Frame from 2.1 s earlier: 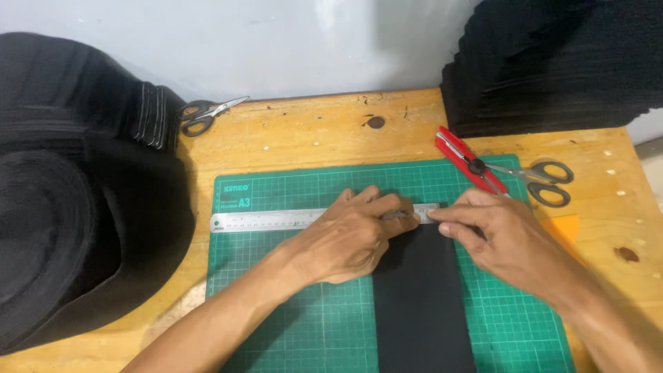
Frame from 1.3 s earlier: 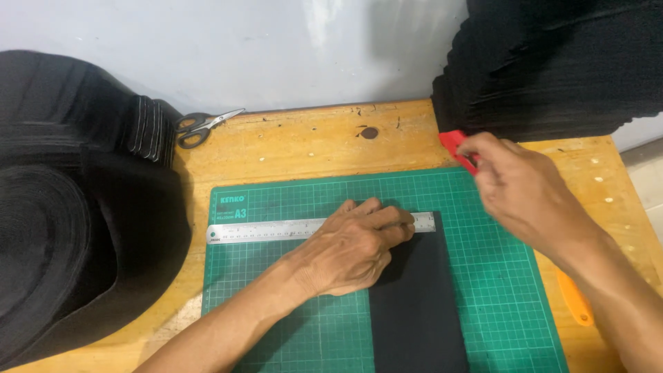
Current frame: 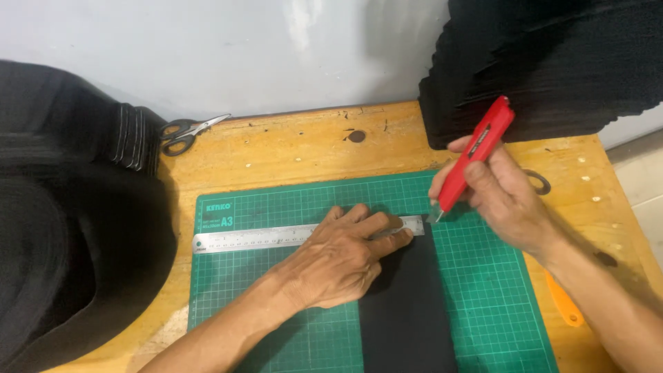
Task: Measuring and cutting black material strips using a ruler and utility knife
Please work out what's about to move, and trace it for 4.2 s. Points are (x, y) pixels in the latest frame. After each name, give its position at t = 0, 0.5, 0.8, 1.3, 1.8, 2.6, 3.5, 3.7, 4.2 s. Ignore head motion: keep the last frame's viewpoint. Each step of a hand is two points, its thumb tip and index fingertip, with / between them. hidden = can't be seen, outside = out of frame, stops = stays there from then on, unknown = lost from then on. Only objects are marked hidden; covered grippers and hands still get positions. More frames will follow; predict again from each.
red utility knife: (472, 156) (461, 162) (450, 157) (450, 160) (449, 159) (444, 159) (435, 157) stops
right hand: (471, 165)/(453, 154) (463, 182)/(434, 148) (451, 175)/(427, 148) (448, 178)/(428, 152) (446, 179)/(428, 153) (431, 200)/(426, 166) (428, 195)/(417, 162) (427, 196)/(415, 162) (426, 192)/(415, 157)

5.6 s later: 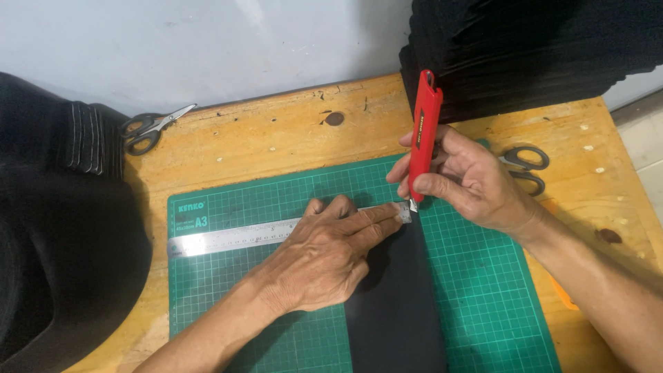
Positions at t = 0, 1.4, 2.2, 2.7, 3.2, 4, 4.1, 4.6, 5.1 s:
red utility knife: (424, 139) (431, 118) (457, 163) stops
steel ruler: (290, 230) (289, 230) (290, 230) (287, 233) (287, 227) (264, 187) (264, 190) (275, 202) (270, 203)
black material strip: (391, 293) (391, 293) (391, 293) (391, 293) (390, 300) (361, 265) stops
left hand: (359, 253)/(402, 217) (358, 254)/(400, 218) (360, 251)/(400, 217) (366, 251)/(396, 220) (319, 233)/(316, 211) (264, 172)/(276, 162) (266, 174)/(283, 165) (295, 187)/(291, 160) (294, 180)/(294, 170)
right hand: (419, 182)/(402, 143) (414, 176)/(405, 137) (414, 211)/(412, 197) (417, 221)/(417, 209) (418, 255)/(429, 238) (386, 212)/(390, 202) stops

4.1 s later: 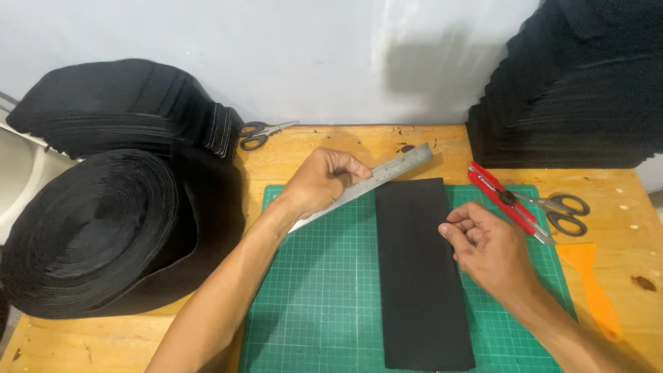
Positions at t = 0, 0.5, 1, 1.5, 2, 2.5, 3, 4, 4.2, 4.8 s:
steel ruler: (350, 193) (356, 205) (353, 205) (424, 262) (427, 274) (426, 274) (426, 275) (341, 174) (352, 184) (393, 245)
left hand: (355, 181)/(371, 176) (376, 195)/(375, 174) (378, 188)/(377, 182) (431, 242)/(413, 206) (420, 280)/(431, 220) (421, 283)/(432, 221) (438, 272)/(424, 218) (330, 180)/(349, 172) (338, 183)/(357, 191) (388, 242)/(398, 229)

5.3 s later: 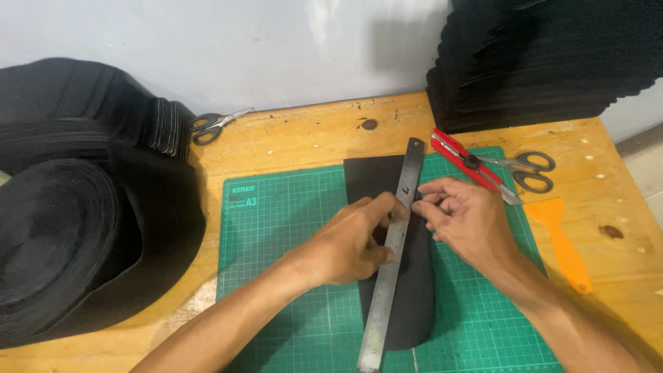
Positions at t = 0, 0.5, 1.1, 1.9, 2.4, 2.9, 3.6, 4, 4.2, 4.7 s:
steel ruler: (394, 249) (386, 251) (393, 254) (391, 251) (399, 256) (402, 255) (405, 256) (406, 252) (407, 253) (415, 249)
left hand: (389, 254)/(398, 222) (382, 255)/(385, 230) (391, 265)/(390, 195) (386, 264)/(390, 183) (398, 280)/(388, 182) (407, 287)/(400, 187) (410, 289)/(402, 187) (412, 288)/(401, 200) (409, 300)/(403, 199) (423, 314)/(409, 195)
right hand: (420, 207)/(420, 192) (416, 208)/(420, 192) (416, 207)/(414, 196) (415, 241)/(411, 226) (416, 249)/(418, 218) (418, 247)/(419, 218) (412, 169)/(400, 155) (423, 336)/(428, 322) (436, 345)/(438, 336) (441, 330)/(442, 332)

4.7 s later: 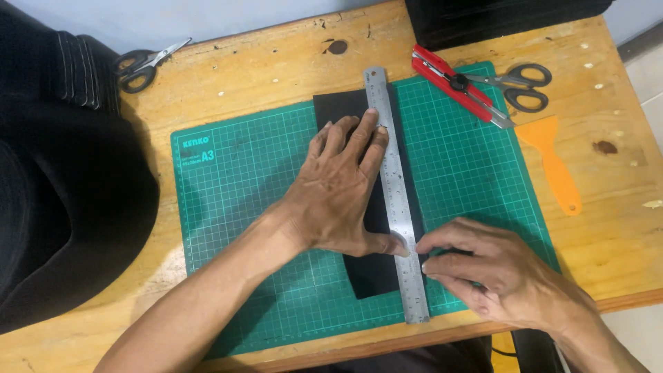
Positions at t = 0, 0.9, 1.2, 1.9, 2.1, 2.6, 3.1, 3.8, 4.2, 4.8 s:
left hand: (407, 257)/(387, 130) (407, 240)/(386, 137) (406, 241)/(390, 132) (404, 243)/(388, 150) (399, 221)/(390, 144) (398, 228)/(389, 144) (408, 259)/(389, 143) (408, 249)/(389, 150) (405, 247)/(390, 140) (403, 254)/(384, 147)
right hand: (427, 274)/(428, 275) (433, 280)/(438, 282) (433, 283)/(438, 284) (435, 273)/(435, 285) (435, 273)/(437, 284) (433, 281)/(441, 285) (426, 269)/(434, 275) (421, 275)/(430, 280) (399, 116)/(399, 105) (387, 92)/(382, 84)

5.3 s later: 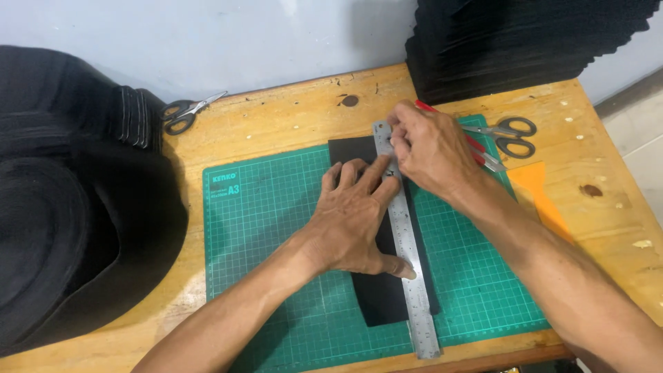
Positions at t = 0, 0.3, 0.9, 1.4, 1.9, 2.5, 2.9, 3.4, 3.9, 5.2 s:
left hand: (410, 282)/(394, 195) (413, 276)/(398, 187) (413, 268)/(395, 188) (412, 268)/(390, 200) (413, 269)/(393, 193) (413, 272)/(394, 194) (413, 271)/(389, 202) (414, 270)/(391, 199) (405, 259)/(392, 196) (407, 262)/(393, 210)
right hand: (399, 132)/(393, 125) (401, 139)/(390, 131) (399, 139)/(388, 130) (405, 175)/(404, 164) (435, 305)/(446, 314) (426, 222)/(418, 219) (396, 133)/(392, 124) (401, 133)/(391, 123) (395, 139)/(394, 124) (392, 142)/(383, 133)

